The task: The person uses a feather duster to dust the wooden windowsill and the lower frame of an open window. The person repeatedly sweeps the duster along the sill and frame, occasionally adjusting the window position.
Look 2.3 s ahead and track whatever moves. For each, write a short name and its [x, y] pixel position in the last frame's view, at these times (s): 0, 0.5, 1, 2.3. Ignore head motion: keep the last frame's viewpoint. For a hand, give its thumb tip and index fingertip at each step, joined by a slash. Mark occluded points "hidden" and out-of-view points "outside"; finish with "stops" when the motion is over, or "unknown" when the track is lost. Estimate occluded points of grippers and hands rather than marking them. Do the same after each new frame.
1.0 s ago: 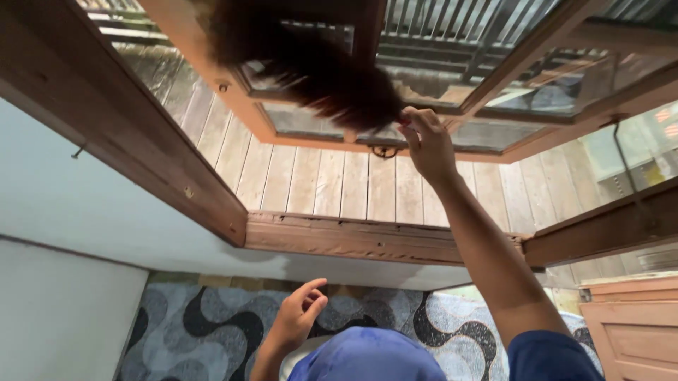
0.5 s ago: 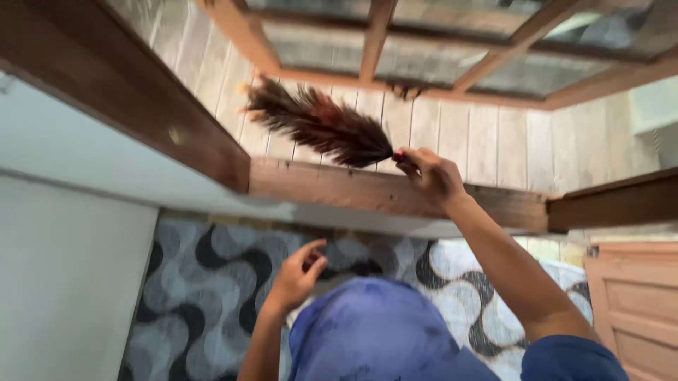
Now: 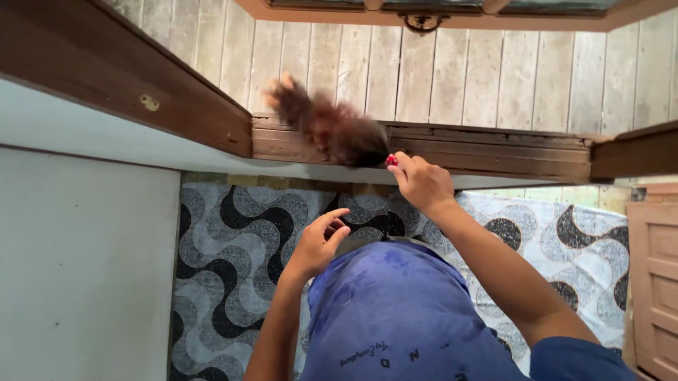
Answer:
brown feather duster: [333, 127] [553, 153] [525, 180] [406, 175]
left hand: [347, 230]/[348, 210] [368, 219]/[372, 199] [387, 191]/[388, 163] [384, 177]/[390, 165]
right hand: [391, 171]/[396, 162] [527, 228]/[530, 228] [501, 264]/[511, 258] [445, 253]/[456, 238]

